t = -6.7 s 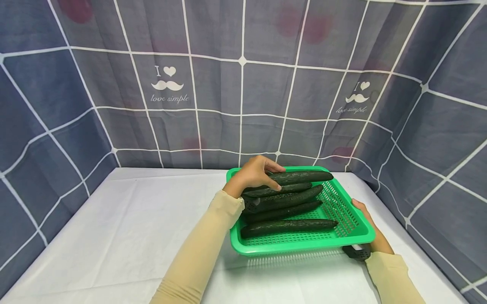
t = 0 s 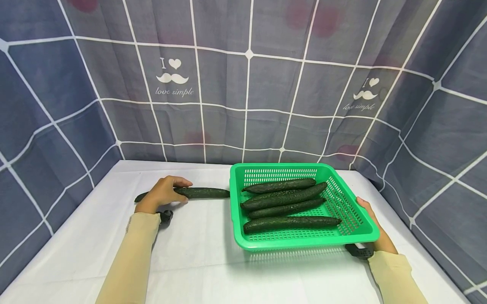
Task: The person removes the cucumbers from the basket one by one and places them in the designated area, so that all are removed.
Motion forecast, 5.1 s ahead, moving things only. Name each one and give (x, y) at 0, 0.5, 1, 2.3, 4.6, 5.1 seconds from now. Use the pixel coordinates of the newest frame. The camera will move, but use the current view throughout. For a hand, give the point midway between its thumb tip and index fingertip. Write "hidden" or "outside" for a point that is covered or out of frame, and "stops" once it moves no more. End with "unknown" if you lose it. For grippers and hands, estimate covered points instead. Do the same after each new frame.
left hand: (186, 195) (189, 189) (192, 175) (226, 159) (311, 191) (307, 209)

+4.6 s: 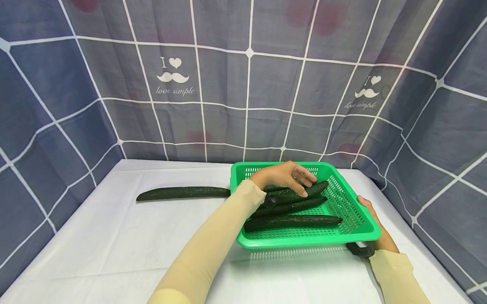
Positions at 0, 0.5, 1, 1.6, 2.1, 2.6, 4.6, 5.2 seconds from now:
dark green cucumber: (293, 221) (293, 221) (293, 221) (293, 221) (294, 222) (294, 220) (306, 188) (285, 180)
left hand: (312, 190) (308, 208) (302, 218) (299, 224) (300, 224) (301, 221) (304, 188) (281, 181)

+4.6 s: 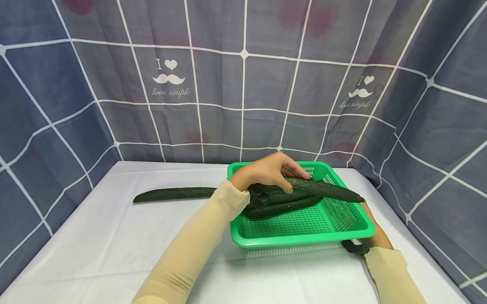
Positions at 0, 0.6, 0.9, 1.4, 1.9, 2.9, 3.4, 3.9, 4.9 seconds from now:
dark green cucumber: (301, 187) (280, 179) (263, 179) (236, 182) (209, 188) (179, 192) (168, 191) (172, 193) (178, 197)
left hand: (299, 187) (276, 180) (261, 180) (235, 184) (211, 189) (175, 196) (164, 194) (171, 197) (178, 200)
right hand: (335, 178) (346, 198) stops

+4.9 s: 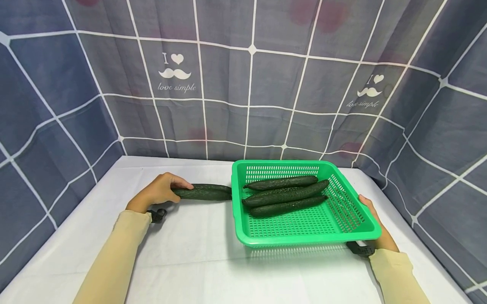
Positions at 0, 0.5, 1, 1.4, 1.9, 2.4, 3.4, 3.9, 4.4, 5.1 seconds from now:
left hand: (182, 197) (185, 197) (188, 192) (189, 189) (193, 185) (205, 181) (226, 177) (241, 172) (261, 165) (288, 163)

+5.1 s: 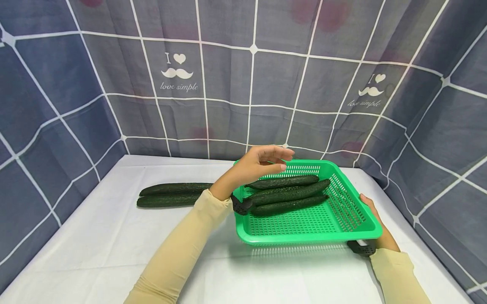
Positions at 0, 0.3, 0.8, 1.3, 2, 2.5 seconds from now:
left hand: (289, 162) (299, 158) (305, 153) (309, 168) (301, 184) (297, 191)

